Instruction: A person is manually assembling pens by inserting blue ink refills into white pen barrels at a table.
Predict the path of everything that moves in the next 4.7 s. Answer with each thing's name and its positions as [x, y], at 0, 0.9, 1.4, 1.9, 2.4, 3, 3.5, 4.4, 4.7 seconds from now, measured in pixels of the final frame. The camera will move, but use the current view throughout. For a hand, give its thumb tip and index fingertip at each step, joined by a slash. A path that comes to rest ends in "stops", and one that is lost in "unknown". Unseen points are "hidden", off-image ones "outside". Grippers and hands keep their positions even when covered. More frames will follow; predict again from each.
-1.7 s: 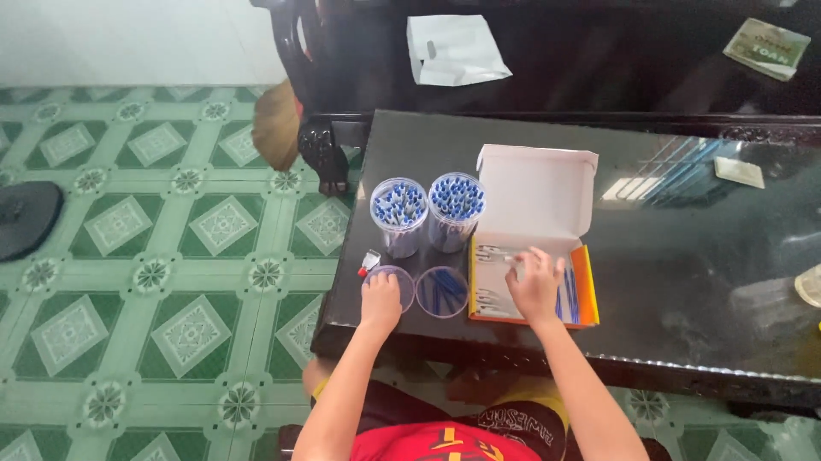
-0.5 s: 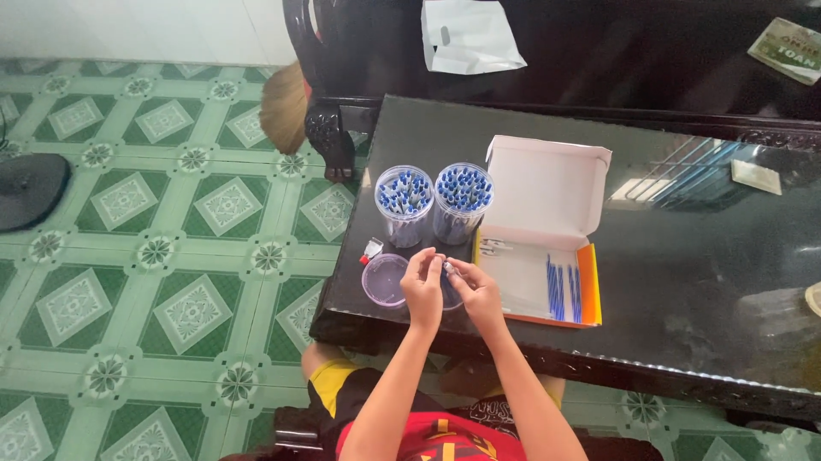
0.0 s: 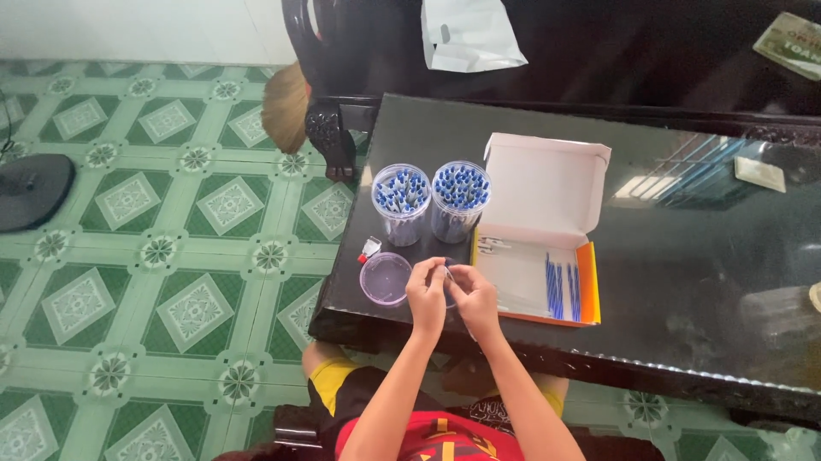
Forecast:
white pen barrel: [448, 273] [433, 321] [430, 327] [448, 308] [452, 304] [435, 311] [406, 296] [403, 325] [426, 308]
blue ink refill: hidden hidden [572, 275] [566, 266] [517, 269] [510, 273] [426, 246] [399, 254] [435, 258]
left hand: [439, 266]/[444, 260] [425, 271]/[427, 263] [427, 277]/[427, 259] [459, 288]/[457, 260] [478, 294]/[477, 260] [482, 297]/[482, 268] [421, 280]/[424, 270] [397, 282]/[405, 273] [427, 285]/[436, 282]
right hand: [442, 279]/[446, 267] [561, 294]/[558, 278] [570, 287]/[565, 269] [560, 263]/[552, 256] [511, 268]/[504, 263] [496, 274]/[492, 273] [500, 266]/[504, 258] [446, 263]/[452, 260] [477, 252]/[468, 250]

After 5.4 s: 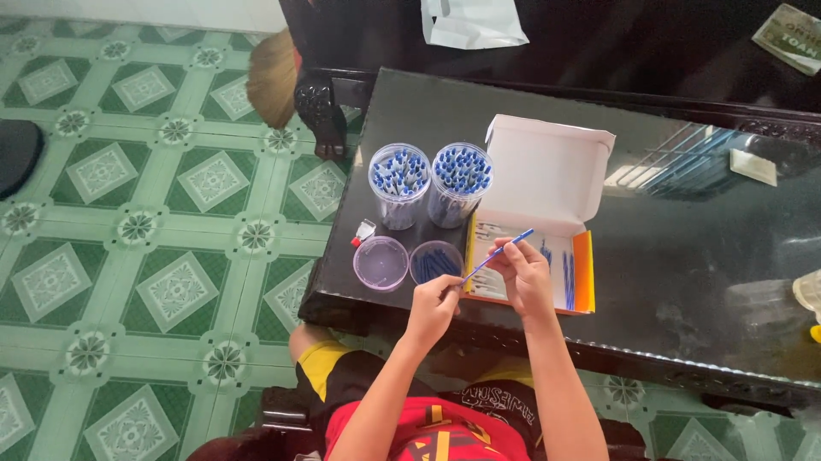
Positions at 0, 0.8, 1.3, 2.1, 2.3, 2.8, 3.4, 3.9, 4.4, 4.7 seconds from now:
white pen barrel: [444, 296] [432, 327] [431, 316] [430, 313] [423, 313] [473, 268] [476, 283] [479, 294] stops
blue ink refill: [480, 266] [462, 281] hidden hidden hidden hidden hidden hidden hidden hidden
blue pen plunger: [516, 241] [483, 254] [456, 275] hidden hidden hidden hidden hidden hidden hidden
left hand: [457, 290]/[469, 289] [454, 283]/[463, 265] [439, 258]/[448, 247] [425, 255]/[446, 239] [409, 250]/[439, 235] [441, 287]/[451, 291] [440, 293]/[450, 298] [440, 304]/[453, 307] [442, 309]/[455, 309] [438, 312]/[453, 310]
right hand: [508, 244]/[499, 238] [471, 264]/[482, 236] [456, 263]/[457, 243] [446, 288]/[445, 280] [440, 287]/[443, 277] [507, 250]/[507, 248] [510, 268]/[512, 279] [523, 277]/[519, 297] [526, 277]/[528, 301] [518, 276]/[522, 301]

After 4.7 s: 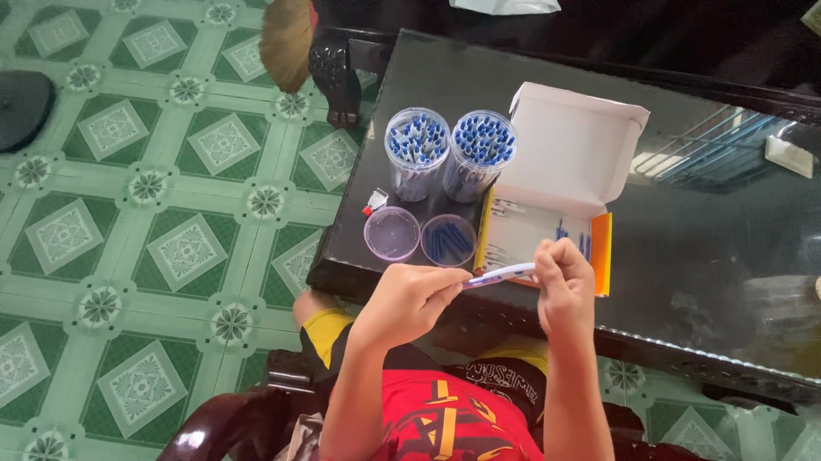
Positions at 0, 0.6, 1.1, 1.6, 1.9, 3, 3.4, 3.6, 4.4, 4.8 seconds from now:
white pen barrel: [499, 274] [503, 278] [496, 268] [501, 136] [453, 130] hidden hidden hidden hidden hidden
white pen barrel: hidden hidden hidden hidden hidden hidden [503, 262] [505, 263] [562, 239] [563, 235]
left hand: [457, 283]/[473, 282] [456, 283]/[474, 282] [452, 272]/[466, 274] [388, 236]/[388, 231] [389, 249]/[387, 241] [403, 266]/[398, 258] [395, 263]/[393, 261] [390, 262]/[390, 260] [391, 263]/[395, 264] [394, 262]/[399, 256]
right hand: [542, 252]/[544, 277] [549, 253]/[540, 283] [531, 247]/[526, 269] [551, 107]/[547, 125] [458, 101]/[465, 111] [514, 222]/[518, 222] [499, 262]/[504, 254] [499, 262]/[505, 254] [564, 253]/[566, 252] [559, 243]/[563, 234]

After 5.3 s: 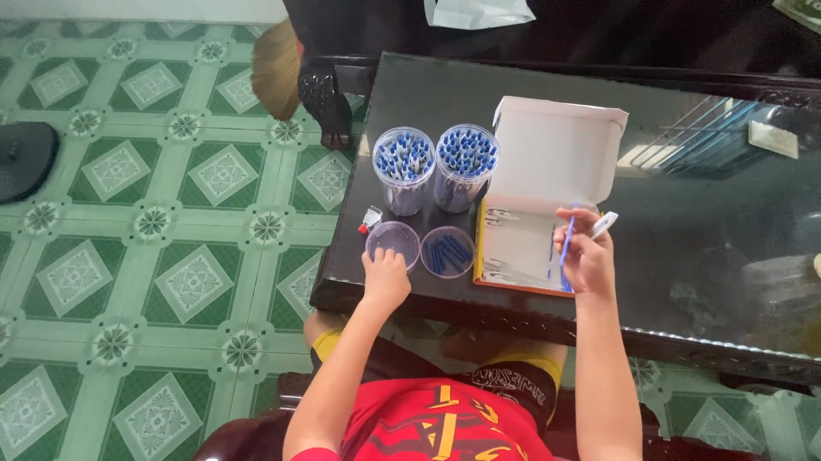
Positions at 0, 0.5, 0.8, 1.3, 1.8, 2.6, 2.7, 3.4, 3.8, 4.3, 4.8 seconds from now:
white pen barrel: [593, 234] [547, 279] [494, 311] [458, 344] [459, 342] [450, 309] [452, 309] [472, 358] [474, 359] [478, 358] [471, 359]
blue ink refill: [568, 236] [556, 247] [490, 276] [460, 313] [469, 314] [463, 301] [467, 302] [523, 283] [514, 275] [486, 275] [474, 281]
left hand: [399, 272]/[399, 266] [381, 255]/[380, 251] [440, 287]/[438, 287] [463, 323]/[461, 317] [380, 254]/[377, 248] [444, 279]/[445, 264] [447, 283]/[450, 269] [473, 311]/[477, 300] [478, 311]/[482, 298] [487, 315]/[489, 306] [477, 311]/[478, 304]
right hand: [565, 234]/[572, 212] [547, 246]/[536, 256] [481, 291]/[470, 290] [448, 337]/[438, 329] [455, 327]/[445, 315] [451, 310]/[444, 295] [452, 311]/[445, 296] [506, 279]/[492, 292] [498, 274]/[487, 291] [472, 286]/[468, 287] [468, 288]/[448, 279]

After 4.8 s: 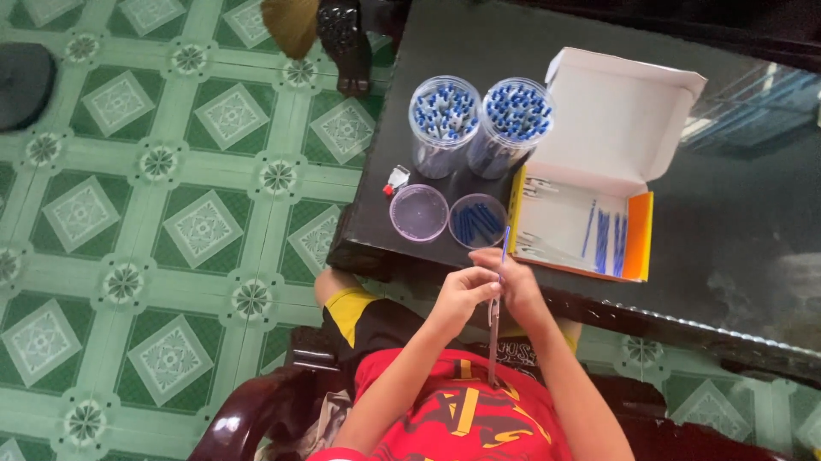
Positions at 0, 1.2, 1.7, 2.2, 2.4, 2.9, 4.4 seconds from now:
white pen barrel: [494, 333] [497, 332] [507, 337] [509, 341] [509, 341] [506, 339] [519, 299]
blue ink refill: [504, 254] [524, 264] [546, 271] [553, 280] [553, 282] [540, 280] hidden
blue pen plunger: hidden [556, 227] [585, 232] [592, 236] [593, 235] [562, 243] hidden
left hand: [504, 286]/[505, 278] [513, 296]/[515, 288] [527, 302]/[533, 297] [531, 303]/[537, 298] [531, 304]/[538, 299] [527, 302]/[533, 294] [515, 319]/[522, 321]
right hand: [497, 261]/[476, 250] [551, 230]/[541, 223] [588, 232]/[573, 224] [590, 232]/[584, 230] [588, 231]/[584, 230] [554, 239]/[559, 236] [533, 272]/[529, 283]

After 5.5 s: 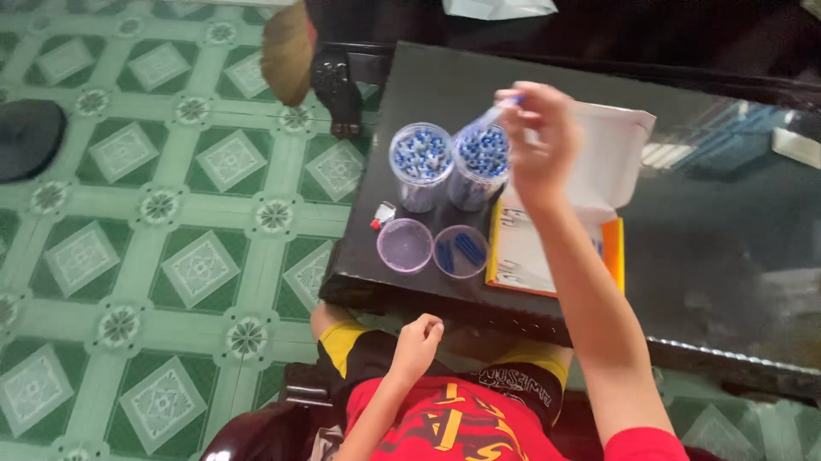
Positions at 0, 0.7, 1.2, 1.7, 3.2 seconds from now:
white pen barrel: hidden hidden [514, 272] [593, 249] [413, 266]
left hand: [439, 325]/[444, 324] [430, 335]/[432, 340] [463, 258]/[470, 250] [458, 257]/[461, 252] [369, 249]/[369, 253]
right hand: [511, 103]/[518, 92] [548, 236]/[556, 231] [518, 271]/[516, 267] [599, 232]/[597, 226] [411, 274]/[405, 259]

